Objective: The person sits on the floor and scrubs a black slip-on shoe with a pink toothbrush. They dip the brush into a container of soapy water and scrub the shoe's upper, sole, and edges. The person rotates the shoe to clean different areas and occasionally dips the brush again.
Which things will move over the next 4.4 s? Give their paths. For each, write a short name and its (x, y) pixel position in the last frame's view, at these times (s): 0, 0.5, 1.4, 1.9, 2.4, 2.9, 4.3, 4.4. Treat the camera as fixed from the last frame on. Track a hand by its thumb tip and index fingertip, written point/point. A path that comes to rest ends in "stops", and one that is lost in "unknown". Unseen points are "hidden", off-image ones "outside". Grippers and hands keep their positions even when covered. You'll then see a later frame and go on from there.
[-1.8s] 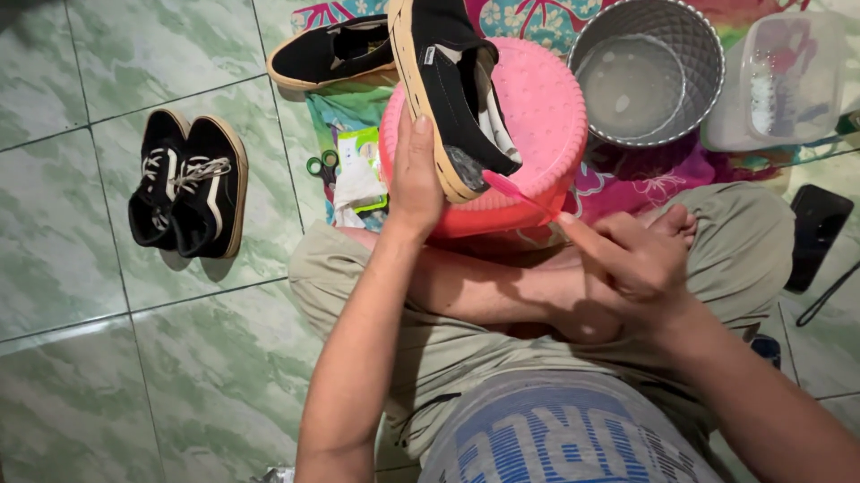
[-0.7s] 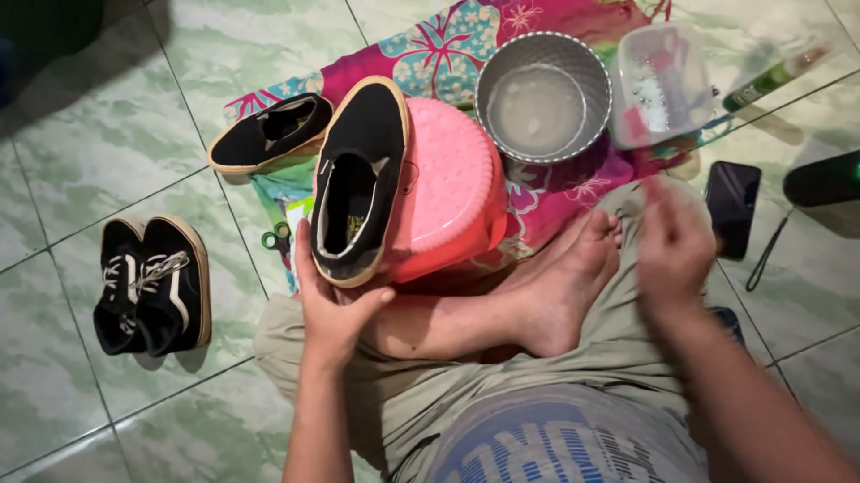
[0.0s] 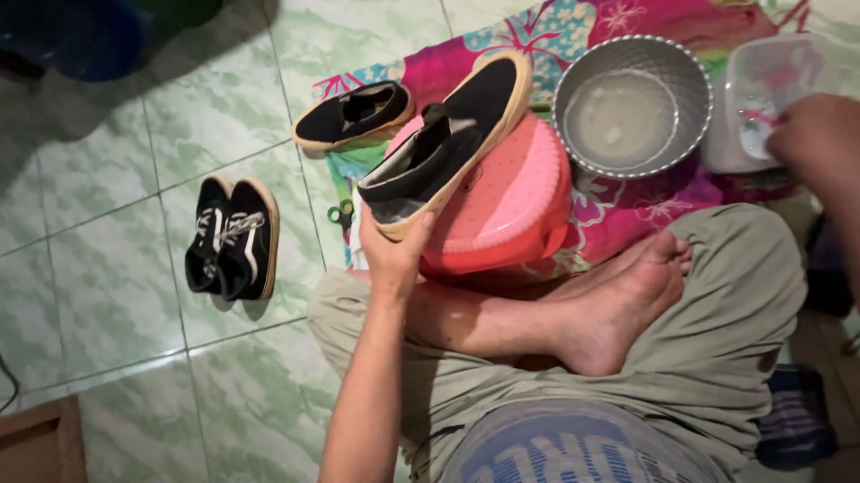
pink toothbrush: (769, 119) (806, 134) (500, 195) (492, 170) (497, 147) (457, 194) (485, 123) (488, 135)
left hand: (427, 213)/(377, 174) (403, 195)/(414, 185) (419, 207)/(439, 215) (411, 207)/(434, 212) (410, 210)/(436, 213) (387, 199)/(430, 206) (428, 213)/(420, 219) (426, 212)/(419, 217)
right hand: (781, 151)/(785, 140) (818, 174)/(811, 156) (538, 235)/(522, 206) (521, 203)/(505, 192) (530, 182)/(511, 170) (508, 206)/(488, 197) (516, 172)/(501, 143) (516, 187)/(501, 157)

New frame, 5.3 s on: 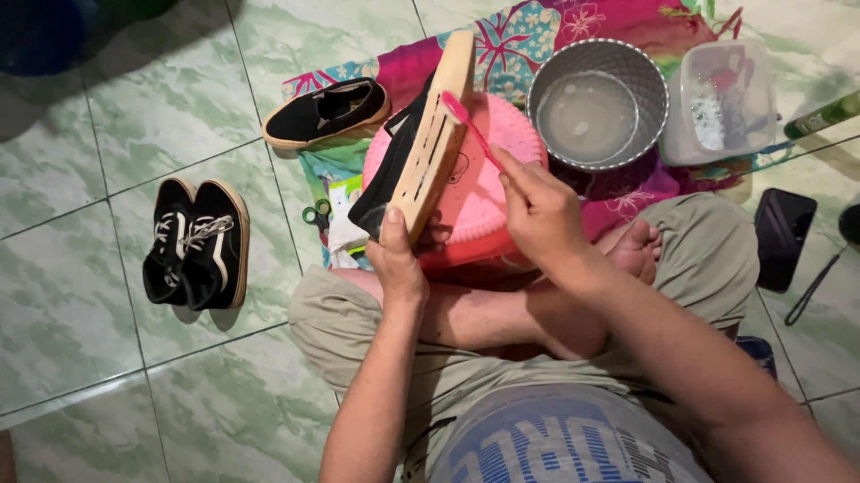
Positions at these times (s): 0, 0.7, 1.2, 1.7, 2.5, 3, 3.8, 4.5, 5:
black slip-on shoe: (417, 148) (424, 142) (424, 145) (422, 145) (443, 146) (445, 144) (441, 143) (435, 148) (425, 156)
pink toothbrush: (477, 136) (449, 222) (472, 146) (487, 131) (473, 204) (482, 202) (465, 230) (474, 212) (470, 200)
left hand: (395, 206)/(420, 213) (431, 206)/(425, 216) (415, 205)/(408, 209) (413, 207)/(416, 217) (385, 203)/(388, 186) (401, 199)/(386, 182) (384, 204)/(390, 186) (377, 211)/(383, 196) (377, 214)/(380, 207)
right hand: (504, 181)/(488, 158) (496, 253)/(471, 235) (508, 190)/(488, 172) (515, 173)/(498, 152) (506, 243)/(487, 222) (519, 245)/(500, 226) (528, 265)/(497, 248) (523, 236)/(498, 226) (517, 218)/(491, 209)

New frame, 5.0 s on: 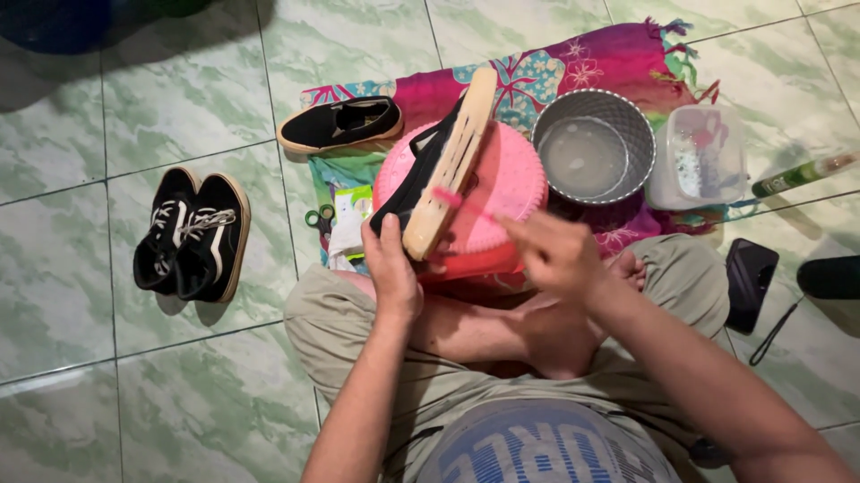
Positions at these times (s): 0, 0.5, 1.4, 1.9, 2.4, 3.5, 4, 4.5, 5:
black slip-on shoe: (438, 168) (435, 168) (448, 153) (476, 153) (468, 145) (472, 151) (443, 125) (452, 128) (453, 156)
pink toothbrush: (477, 211) (473, 205) (510, 226) (537, 241) (526, 218) (534, 179) (524, 188) (513, 197) (500, 207)
left hand: (387, 216)/(389, 211) (394, 222)/(393, 216) (538, 299)/(563, 250) (469, 184)/(452, 224) (457, 163)/(453, 206) (468, 160)/(468, 156) (416, 109)/(419, 107) (429, 107)/(439, 109) (410, 140)/(427, 157)

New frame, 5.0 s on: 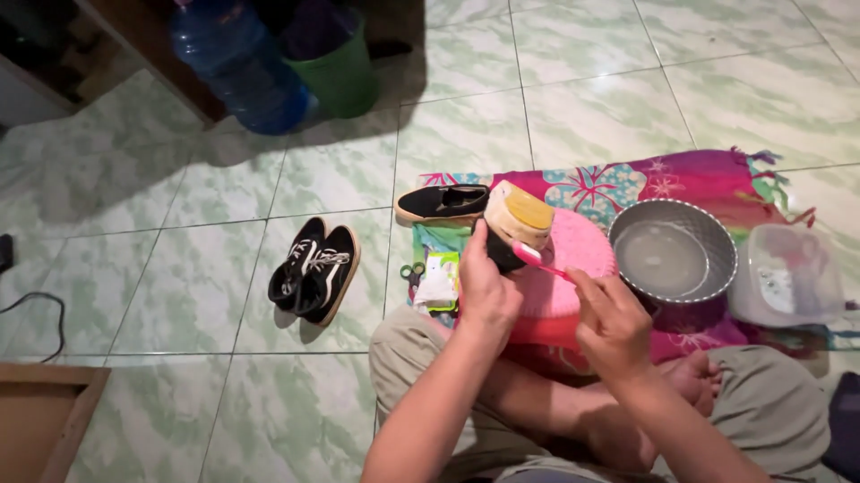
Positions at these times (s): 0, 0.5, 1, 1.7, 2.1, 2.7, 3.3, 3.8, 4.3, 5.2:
black slip-on shoe: (516, 225) (501, 227) (509, 227) (506, 229) (484, 231) (474, 238) (470, 236) (480, 236) (493, 239) (504, 248)
pink toothbrush: (551, 270) (563, 266) (556, 271) (529, 264) (501, 265) (509, 262) (509, 271) (521, 267) (517, 261) (526, 256)
left hand: (484, 210)/(495, 223) (465, 219)/(483, 217) (476, 219)/(492, 218) (473, 217)/(489, 217) (445, 233)/(462, 225) (432, 242)/(448, 229) (430, 247)/(446, 234) (440, 239)/(457, 228) (453, 235)/(473, 226) (472, 242)/(479, 241)
right hand: (581, 287)/(566, 272) (583, 286)/(569, 267) (600, 302)/(576, 283) (578, 291)/(555, 268) (524, 288)/(516, 265) (521, 287)/(520, 263) (531, 287)/(522, 269) (566, 268)/(541, 261) (560, 262)/(544, 255) (582, 261)/(550, 253)

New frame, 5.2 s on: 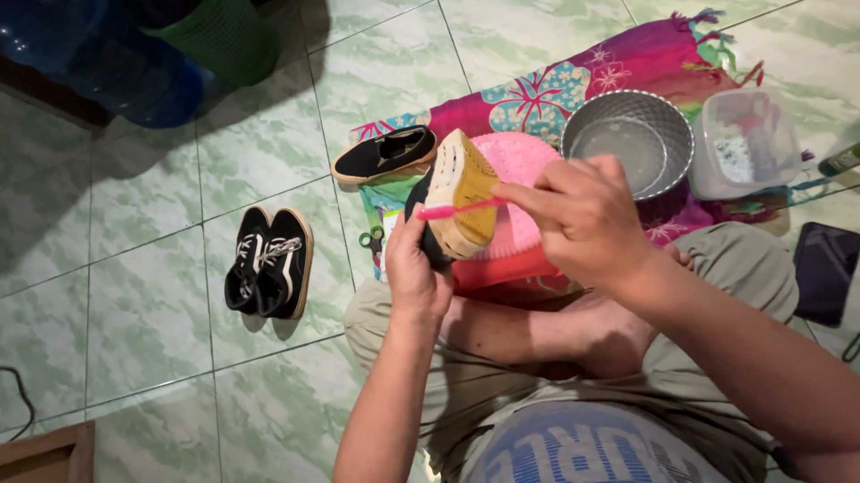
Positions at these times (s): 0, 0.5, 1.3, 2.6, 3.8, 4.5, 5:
black slip-on shoe: (451, 199) (470, 190) (481, 192) (460, 220) (450, 202) (430, 200) (423, 202)
pink toothbrush: (470, 207) (549, 224) (536, 209) (509, 194) (492, 238) (456, 245) (437, 249)
left hand: (415, 201)/(423, 197) (450, 187)/(453, 165) (465, 182)/(473, 181) (435, 235)/(441, 231) (404, 202)/(415, 197) (389, 211)/(402, 200) (381, 227)/(391, 212)
right hand: (532, 197)/(496, 197) (637, 214)/(571, 211) (638, 162)/(559, 188) (539, 195)/(521, 190) (528, 238)/(505, 229) (499, 244)/(478, 235) (470, 263)/(458, 241)

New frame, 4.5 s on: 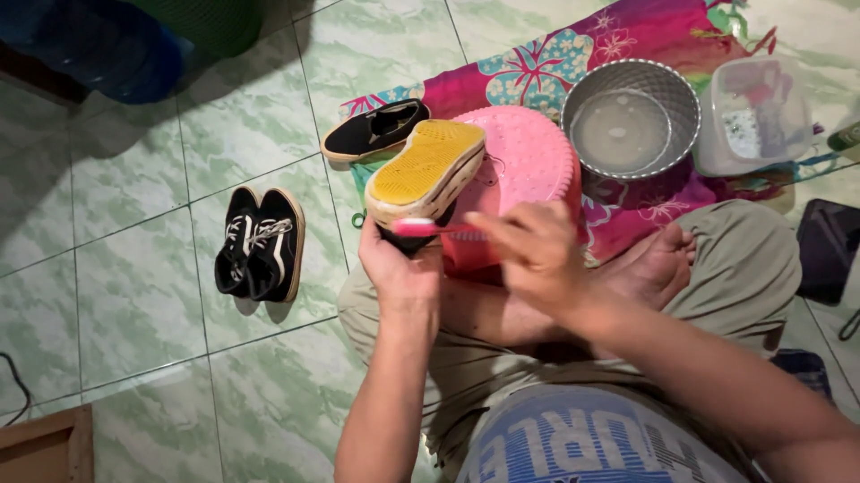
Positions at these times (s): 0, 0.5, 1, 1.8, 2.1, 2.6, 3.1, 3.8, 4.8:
black slip-on shoe: (423, 181) (416, 182) (408, 185) (444, 177) (451, 182) (445, 182) (439, 182) (444, 176) (458, 179)
pink toothbrush: (450, 229) (431, 233) (468, 206) (489, 221) (472, 204) (457, 222) (437, 227) (471, 232) (494, 254)
left hand: (380, 193)/(393, 180) (372, 209)/(383, 194) (369, 210)/(382, 193) (395, 181)/(412, 171) (404, 186)/(412, 186) (397, 182)/(412, 179) (391, 184)/(413, 174) (394, 188)/(414, 171) (413, 187)/(424, 175)
right hand: (496, 228)/(473, 219) (466, 248)/(453, 224) (482, 235)/(475, 210) (556, 227)/(524, 217) (539, 215)/(511, 209) (510, 225)/(487, 213) (502, 238)/(469, 225) (552, 260)/(506, 234) (557, 280)/(520, 248)

